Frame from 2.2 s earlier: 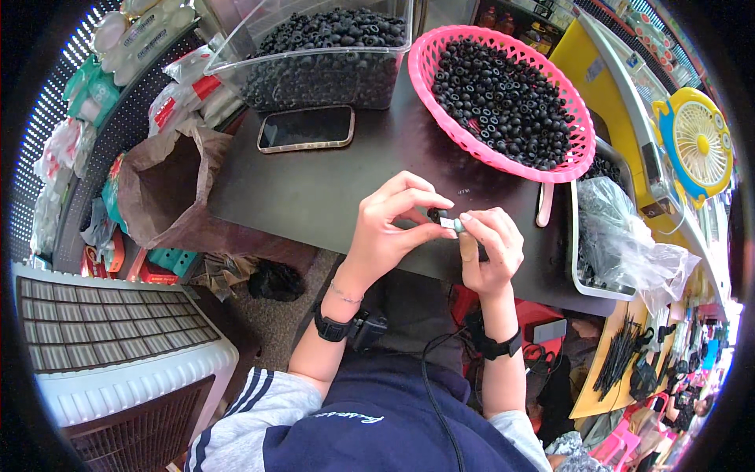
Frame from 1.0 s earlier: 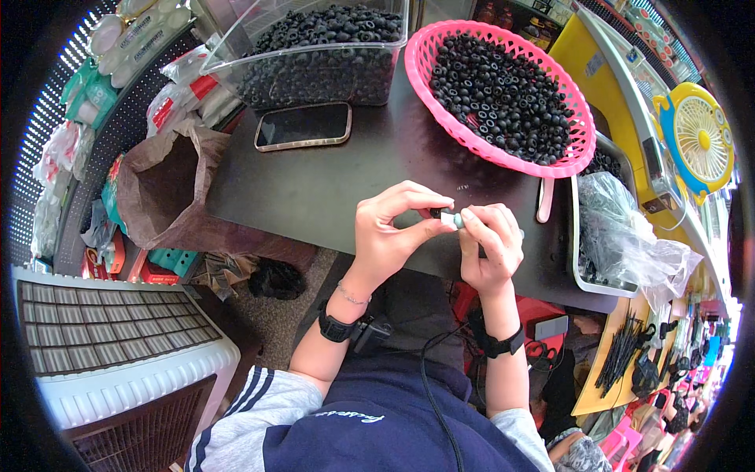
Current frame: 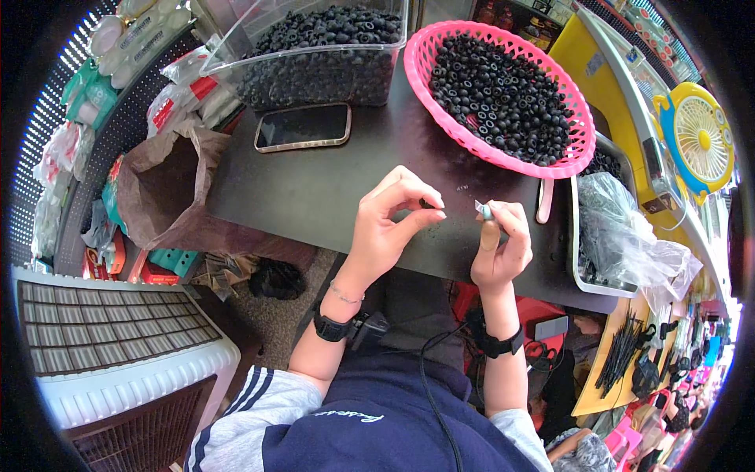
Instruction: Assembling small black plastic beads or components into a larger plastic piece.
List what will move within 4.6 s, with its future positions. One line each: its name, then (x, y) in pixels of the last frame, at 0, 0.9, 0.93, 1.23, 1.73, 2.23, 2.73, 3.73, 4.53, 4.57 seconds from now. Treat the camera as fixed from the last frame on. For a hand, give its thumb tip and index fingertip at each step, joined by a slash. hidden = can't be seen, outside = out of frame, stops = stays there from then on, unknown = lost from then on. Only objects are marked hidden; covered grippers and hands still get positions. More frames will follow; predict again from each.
teal craft knife: (486, 212) (504, 216) (501, 217) (503, 214) (483, 212) (456, 228) (456, 226) (476, 218) stops
small black plastic bead: hidden hidden hidden hidden (430, 181) (434, 216) (433, 219) (439, 217) stops
left hand: (439, 213)/(437, 204) (478, 116)/(491, 109) (474, 118)/(486, 112) (473, 119)/(480, 113) (432, 190)/(433, 166) (435, 229)/(439, 200) (436, 231)/(439, 206) (445, 229)/(442, 201) (436, 221)/(428, 201) (438, 224)/(430, 201)
right hand: (481, 217)/(492, 205) (497, 221)/(510, 210) (496, 221)/(509, 209) (498, 219)/(510, 206) (477, 217)/(487, 204) (457, 234)/(461, 215) (456, 232)/(460, 214) (470, 224)/(482, 211) stops

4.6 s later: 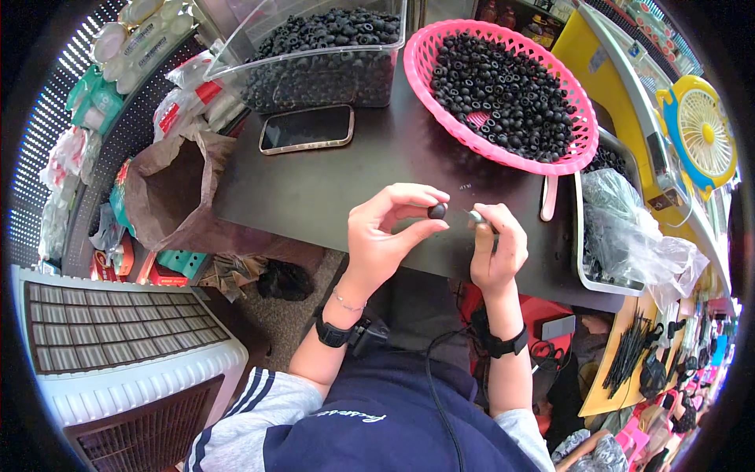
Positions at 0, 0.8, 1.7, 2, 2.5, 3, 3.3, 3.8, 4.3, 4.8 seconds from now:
teal craft knife: (478, 217) (467, 217) (460, 225) (458, 226) (457, 227) (457, 226) (458, 225) (459, 223) (487, 217) (491, 213)
left hand: (440, 223)/(431, 200) (436, 209)/(435, 186) (442, 233)/(441, 201) (442, 232)/(439, 202) (442, 233)/(438, 205) (444, 231)/(440, 206) (444, 228)/(440, 206) (445, 228)/(443, 207) (441, 220)/(437, 201) (296, 42)/(293, 38)
right hand: (472, 220)/(478, 207) (460, 223)/(472, 207) (453, 233)/(464, 215) (453, 234)/(462, 215) (452, 232)/(461, 216) (453, 232)/(460, 216) (455, 231)/(460, 214) (456, 230)/(463, 213) (480, 223)/(491, 209) (487, 217)/(496, 207)

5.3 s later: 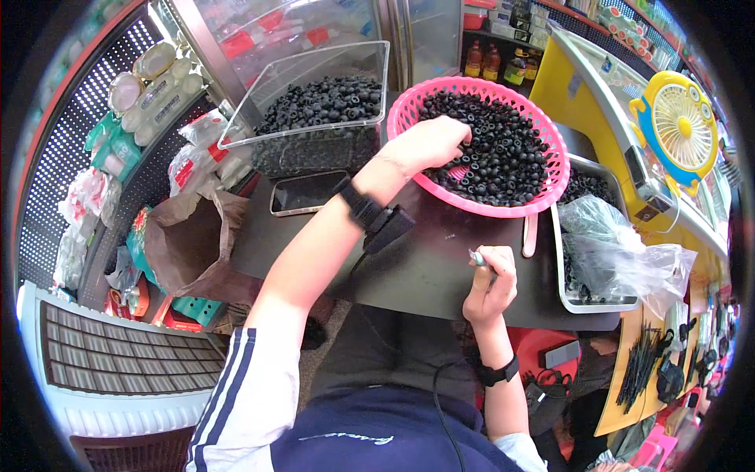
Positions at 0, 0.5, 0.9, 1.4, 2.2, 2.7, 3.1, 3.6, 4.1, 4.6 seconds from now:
teal craft knife: (479, 258) (480, 256) (476, 261) (448, 271) (445, 272) (445, 271) (456, 267) (473, 259) (473, 258) (483, 262)
small black plastic bead: hidden hidden (453, 204) (431, 264) (426, 265) (426, 265) (430, 264) (423, 260) hidden hidden
left hand: (459, 151)/(464, 143) (457, 162)/(457, 150) (456, 216)/(456, 190) (433, 278)/(432, 257) (433, 276)/(431, 257) (431, 272)/(430, 257) (434, 273)/(432, 255) (425, 266)/(425, 253) (326, 97)/(306, 67) (457, 177)/(466, 167)
right hand: (474, 263)/(482, 251) (481, 260)/(484, 248) (470, 263)/(480, 252) (446, 275)/(452, 261) (442, 277)/(445, 262) (444, 276)/(445, 262) (454, 270)/(460, 258) (470, 262)/(478, 250) (468, 262)/(477, 252) (477, 266)/(488, 254)

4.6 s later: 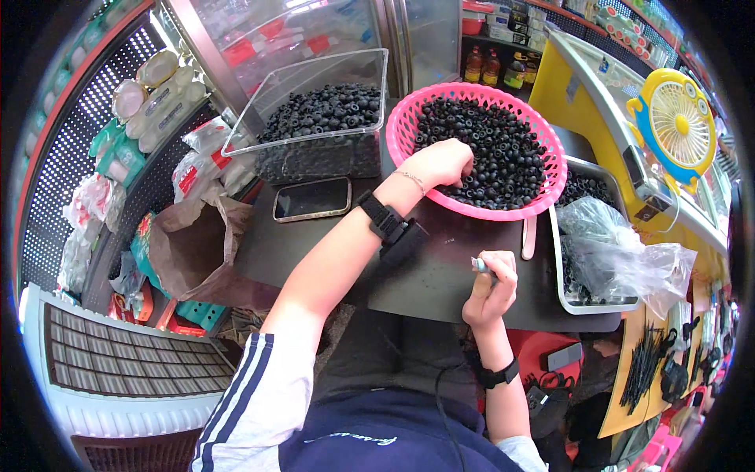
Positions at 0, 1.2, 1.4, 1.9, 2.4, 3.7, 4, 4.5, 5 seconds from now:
teal craft knife: (481, 264) (446, 275) (442, 276) (443, 275) (442, 274) (480, 263) (481, 263) (483, 261) (458, 271)
left hand: (457, 181)/(465, 171) (433, 285)/(431, 262) (430, 281)/(426, 257) (430, 282)/(422, 259) (431, 282)/(423, 263) (474, 179)/(483, 164) (478, 178)/(484, 181) (473, 175)/(469, 174) (429, 263)/(424, 243)
right hand: (476, 269)/(486, 256) (443, 278)/(448, 263) (441, 280)/(445, 265) (442, 280)/(443, 265) (442, 279)/(441, 266) (477, 267)/(485, 255) (479, 270)/(485, 253) (479, 265)/(487, 254) (457, 274)/(463, 260)

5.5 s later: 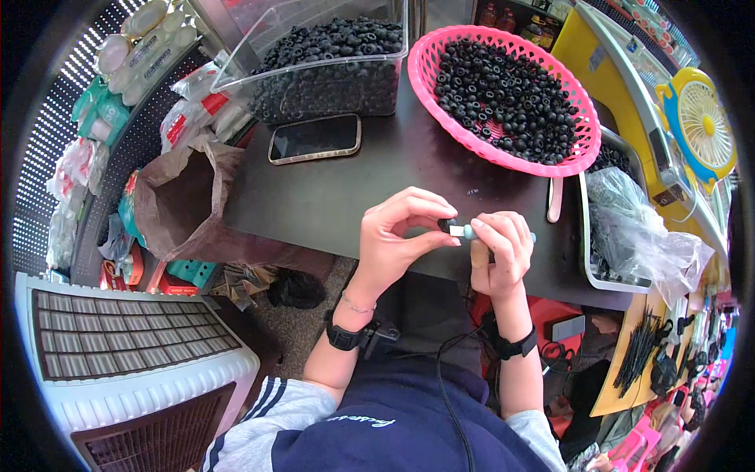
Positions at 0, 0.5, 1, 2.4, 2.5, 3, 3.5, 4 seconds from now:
teal craft knife: (468, 231) (466, 232) (474, 230) (546, 215) (544, 214) (549, 212) (551, 214) (524, 211)
left hand: (452, 238)/(448, 214) (452, 237)/(449, 214) (453, 237)/(447, 215) (524, 127)/(528, 122) (521, 124)/(525, 121) (513, 123)/(519, 122) (520, 123)/(521, 119) (483, 147)/(481, 124)
right hand: (470, 236)/(474, 220) (466, 238)/(469, 222) (472, 234)/(479, 218) (531, 210)/(549, 206) (529, 209)/(547, 205) (534, 204)/(549, 198) (540, 210)/(547, 201) (517, 209)/(515, 192)

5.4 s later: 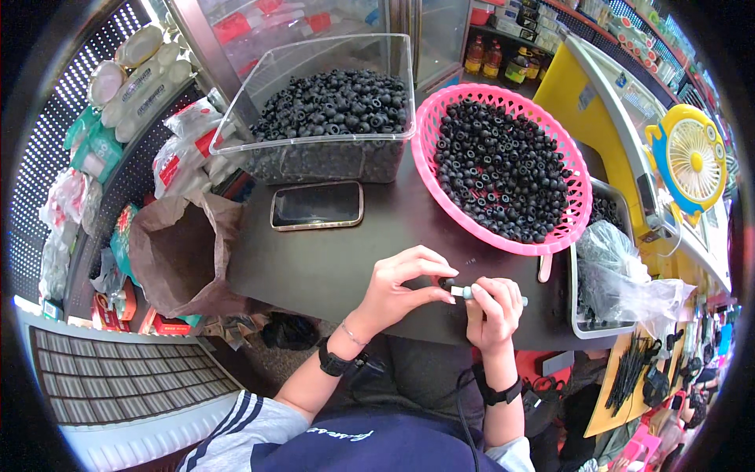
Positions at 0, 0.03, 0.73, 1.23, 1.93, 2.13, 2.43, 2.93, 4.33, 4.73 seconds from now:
teal craft knife: (467, 293) (467, 293) (463, 289) (462, 289) (486, 285) (483, 285) (501, 298) (499, 297) (460, 287) (457, 289)
left hand: (448, 296)/(454, 272) (448, 296)/(454, 272) (447, 291)/(453, 272) (446, 289)/(454, 271) (385, 218)/(383, 199) (302, 96)/(296, 77) (458, 146)/(460, 119) (513, 210)/(510, 198) (442, 286)/(444, 274) (444, 291)/(444, 273)
right hand: (461, 298)/(472, 286) (462, 298)/(473, 285) (460, 296)/(468, 283) (460, 296)/(465, 285) (482, 289)/(493, 280) (480, 290)/(491, 280) (498, 301)/(506, 289) (496, 301)/(506, 290) (461, 293)/(467, 280) (462, 293)/(466, 282)

